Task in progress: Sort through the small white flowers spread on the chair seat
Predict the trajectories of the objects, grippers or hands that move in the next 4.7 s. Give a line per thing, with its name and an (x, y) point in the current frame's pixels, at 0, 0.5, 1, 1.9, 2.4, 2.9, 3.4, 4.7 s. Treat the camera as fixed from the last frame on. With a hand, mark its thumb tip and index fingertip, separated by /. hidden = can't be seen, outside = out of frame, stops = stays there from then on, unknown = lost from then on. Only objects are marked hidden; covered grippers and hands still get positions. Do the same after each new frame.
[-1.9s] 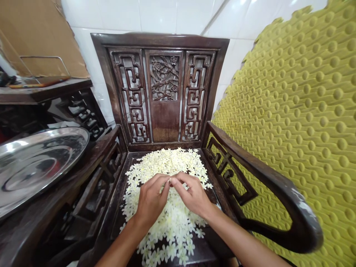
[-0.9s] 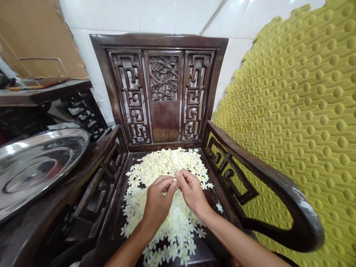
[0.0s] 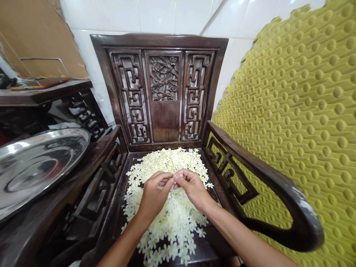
small stack of white flowers: (173, 179) (180, 180) (173, 177) (177, 175) (177, 177) (174, 176) (180, 177) (172, 182)
left hand: (174, 179)/(175, 175) (181, 184)/(180, 183) (173, 177)/(169, 174) (177, 180)/(176, 175) (175, 181)/(175, 180) (174, 180)/(174, 182) (169, 179)/(166, 178) (170, 179)/(172, 184)
right hand: (174, 175)/(174, 182) (179, 171)/(183, 185) (176, 172)/(171, 182) (178, 170)/(179, 172) (177, 170)/(177, 174) (176, 172)/(175, 177) (179, 169)/(179, 174) (175, 179)/(170, 178)

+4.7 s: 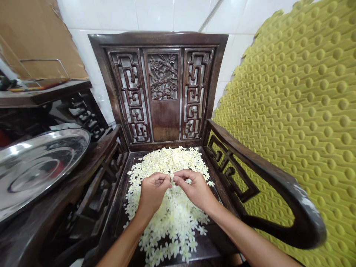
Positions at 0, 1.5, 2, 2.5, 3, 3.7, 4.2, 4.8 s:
left hand: (170, 178)/(172, 182) (175, 179)/(173, 178) (177, 180)/(176, 183) (178, 183)/(178, 185) (174, 180)/(174, 182) stops
right hand: (175, 178)/(171, 177) (180, 179)/(177, 183) (182, 180)/(180, 185) (182, 182)/(180, 188) (179, 179)/(178, 185) (178, 179)/(176, 184) (178, 180)/(177, 183) (181, 174)/(181, 179)

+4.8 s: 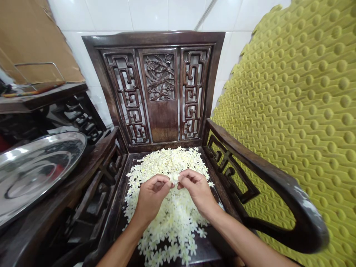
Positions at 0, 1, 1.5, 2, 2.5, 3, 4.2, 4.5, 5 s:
right hand: (179, 177)/(178, 181) (178, 180)/(174, 186) (182, 179)/(180, 184) (178, 180)/(174, 185) (179, 179)/(176, 183) (176, 184)/(170, 185) (178, 182)/(174, 185) (177, 183)/(173, 185) (176, 182)/(170, 185)

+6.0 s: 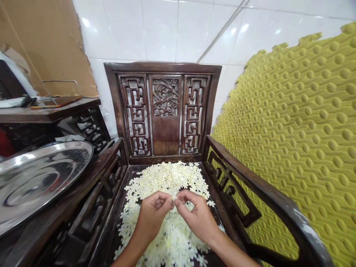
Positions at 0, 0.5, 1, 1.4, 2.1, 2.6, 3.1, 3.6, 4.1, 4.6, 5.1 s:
left hand: (173, 198)/(173, 203) (175, 201)/(176, 204) (175, 200)/(175, 205) (174, 197)/(172, 197) (174, 199)/(173, 199) (169, 196)/(166, 194) (174, 201)/(174, 201) (173, 200)/(175, 203) (173, 202)/(174, 206) (173, 203)/(178, 203) (173, 198)/(173, 197)
right hand: (177, 199)/(175, 205) (178, 199)/(177, 207) (182, 201)/(180, 207) (179, 195)/(177, 202) (178, 196)/(174, 202) (181, 191)/(178, 199) (176, 199)/(173, 200) stops

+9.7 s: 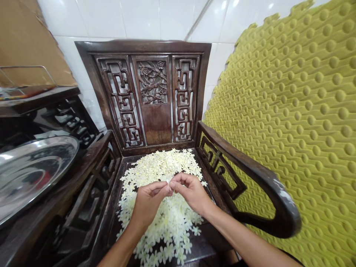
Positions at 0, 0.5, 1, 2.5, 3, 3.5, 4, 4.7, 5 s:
left hand: (171, 187)/(173, 186) (171, 187)/(172, 189) (170, 189)/(173, 191) (169, 186)/(170, 186) (163, 180)/(164, 179) (169, 186)/(171, 186) (170, 188)/(173, 185) (172, 188)/(172, 186) (161, 180)/(162, 180)
right hand: (171, 182)/(170, 188) (170, 183)/(171, 187) (175, 184)/(172, 188) (174, 186)/(173, 187) (181, 176)/(181, 176) (173, 183)/(170, 186) (175, 185)/(173, 189) (174, 187)/(172, 189) (178, 183)/(176, 184)

